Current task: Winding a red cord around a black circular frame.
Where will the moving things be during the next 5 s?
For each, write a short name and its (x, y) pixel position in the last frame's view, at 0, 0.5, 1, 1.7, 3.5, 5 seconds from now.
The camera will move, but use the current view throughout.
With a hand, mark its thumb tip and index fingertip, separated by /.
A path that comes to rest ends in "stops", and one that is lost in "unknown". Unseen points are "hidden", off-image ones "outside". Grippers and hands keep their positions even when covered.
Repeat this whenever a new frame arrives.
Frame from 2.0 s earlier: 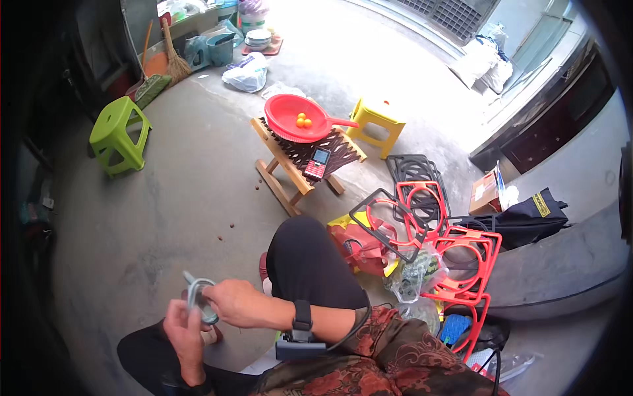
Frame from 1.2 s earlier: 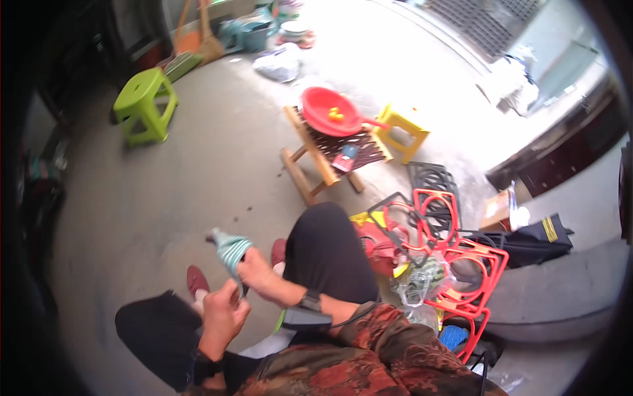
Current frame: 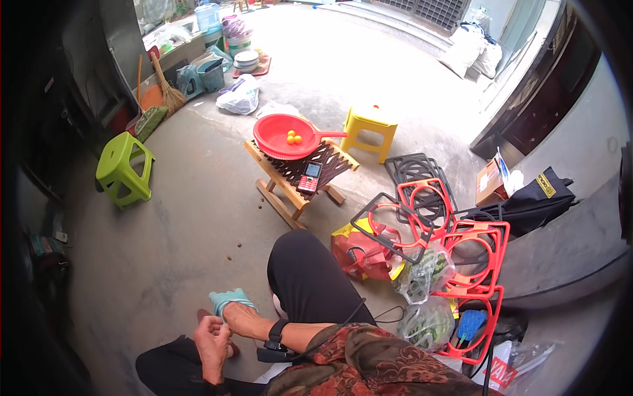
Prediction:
black frame with red-wrapped ring: (392, 228) (392, 228) (392, 228) (392, 228) (205, 318) (179, 385)
bundle of red cord: hidden hidden hidden hidden (347, 261) (231, 350)
left hand: (226, 324)/(223, 325) (239, 338)/(238, 340) (246, 319)/(236, 322) (266, 344)/(275, 345) unknown
right hand: (223, 320)/(218, 303) (207, 314)/(214, 292) (231, 252)/(219, 262) (242, 243)/(232, 240) (260, 375)/(253, 366) (225, 344)/(217, 337)

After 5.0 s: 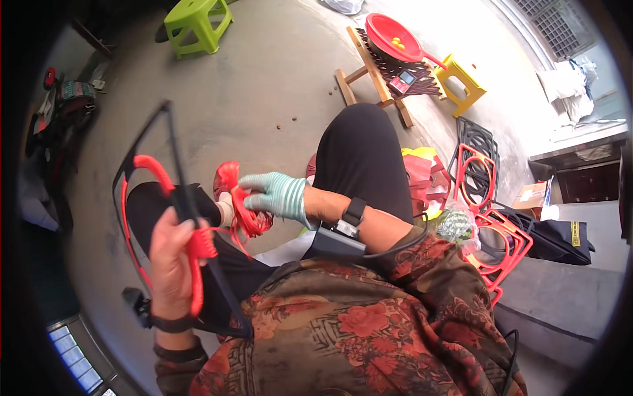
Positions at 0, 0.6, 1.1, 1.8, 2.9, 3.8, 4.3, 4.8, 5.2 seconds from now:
black frame with red-wrapped ring: (170, 226) (176, 225) (188, 224) (198, 217) (192, 221) (185, 223) (185, 225) (188, 223) (190, 220)
bundle of red cord: (249, 210) (295, 147) (318, 148) (225, 252) (232, 256) (216, 206) (253, 246) (259, 258) (254, 265)
left hand: (182, 220)/(186, 214) (242, 204)/(244, 204) (265, 199)/(253, 201) (273, 201)/(258, 202) (268, 195)/(268, 191) (268, 201)/(265, 187) (256, 195)/(237, 190) (247, 185)/(236, 188) (246, 189)/(236, 189)
right hand: (247, 199)/(240, 190) (304, 121)/(295, 129) (314, 129)/(312, 130) (241, 304)/(218, 266) (255, 287)/(218, 269) (203, 234)/(206, 222) (239, 259)/(251, 263) (228, 233)/(242, 258) (228, 273)/(237, 275)

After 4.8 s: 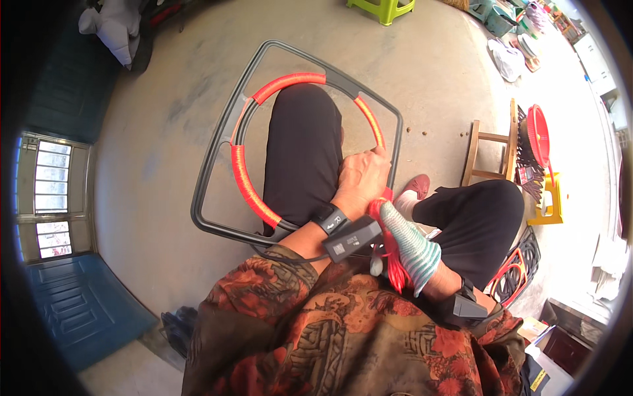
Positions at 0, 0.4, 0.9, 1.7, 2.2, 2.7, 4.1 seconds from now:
bundle of red cord: (390, 243) (382, 246) (382, 244) (384, 245) (393, 246) (331, 226) (363, 236)
left hand: (385, 166)/(373, 160) (378, 167)/(369, 160) (407, 180)/(390, 181) (402, 174)/(390, 177) (396, 188)/(382, 175) (393, 192)/(372, 166) (396, 197)/(379, 175)
right hand: (383, 204)/(364, 230) (353, 238)/(351, 242) (354, 240)/(352, 238) (356, 247)/(353, 237) (371, 243)/(369, 234) (336, 230)/(351, 218) (354, 255)/(364, 240)

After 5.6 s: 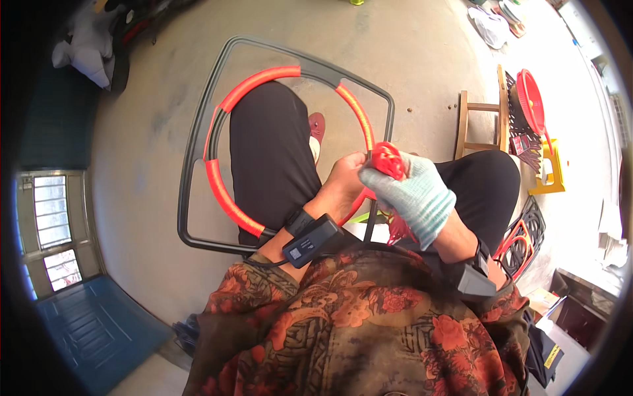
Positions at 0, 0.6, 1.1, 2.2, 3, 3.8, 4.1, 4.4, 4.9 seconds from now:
black frame with red-wrapped ring: (289, 153) (273, 153) stops
bundle of red cord: (390, 173) (389, 213) (330, 208) (343, 205) (326, 207) (326, 206) (327, 205) (323, 205) (401, 177)
left hand: (382, 166)/(387, 163) (361, 151)/(347, 144) (361, 136)/(362, 138) (347, 127)/(350, 126) (311, 111)/(321, 113) (328, 109)/(332, 111) (332, 111)/(333, 114) (326, 106)/(329, 109) (342, 123)/(343, 125)
right hand: (356, 175)/(358, 173) (369, 211)/(364, 210) (310, 235)/(329, 206) (320, 221)/(323, 213) (315, 213)/(319, 203) (314, 209)/(316, 208) (312, 212)/(313, 214) (307, 214)/(305, 225) (394, 148)/(388, 152)

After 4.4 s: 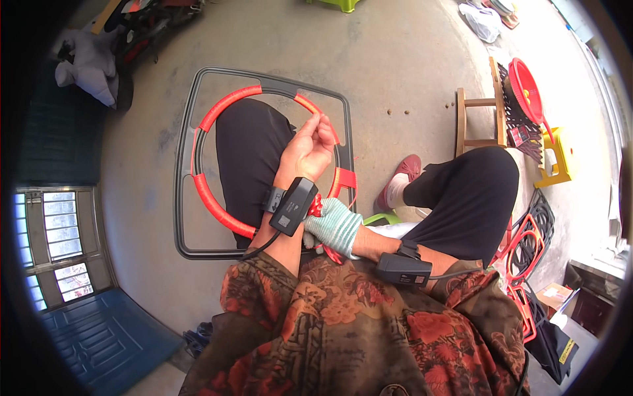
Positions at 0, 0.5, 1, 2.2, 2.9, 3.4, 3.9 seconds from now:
bundle of red cord: (316, 210) (393, 178) (394, 151) (396, 146) (368, 125) (392, 141) (482, 166)
left hand: (316, 114)/(319, 117) (332, 130)/(333, 132) (409, 213)/(409, 201) (407, 217)/(409, 208) (403, 211)/(430, 198) (410, 213)/(412, 212) (360, 178)/(359, 179)
right hand: (301, 219)/(300, 230) (384, 150)/(378, 155) (402, 126)/(399, 128) (408, 117)/(402, 120) (386, 88)/(373, 91) (405, 104)/(395, 112) (495, 131)/(489, 126)

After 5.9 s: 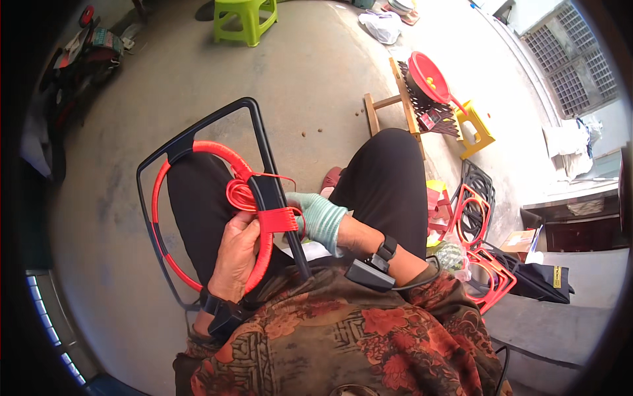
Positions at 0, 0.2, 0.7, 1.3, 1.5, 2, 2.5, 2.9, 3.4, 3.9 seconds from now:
black frame with red-wrapped ring: (213, 216) (211, 218) (219, 212) (226, 208) (231, 210) (225, 213) stops
bundle of red cord: (247, 196) (251, 197) (460, 182) (348, 197) (345, 189) (349, 199) (378, 190) (348, 226) (255, 190) (299, 179)
left hand: (266, 216)/(275, 208) (265, 216)/(280, 212) (281, 207)/(287, 207) (288, 208)/(287, 198) (286, 206)/(284, 197) (289, 203)/(286, 197) (276, 190)/(277, 194) (268, 191)/(276, 197) (246, 191)/(243, 181) (263, 193)/(265, 189)
right hand: (278, 224)/(275, 215) (292, 215)/(297, 212) (481, 174)/(470, 165) (331, 202)/(335, 209) (327, 172)/(314, 185) (331, 188)/(341, 210) (383, 151)/(370, 162) (354, 230)/(345, 210) (305, 171)/(318, 138) (311, 169)/(312, 156)

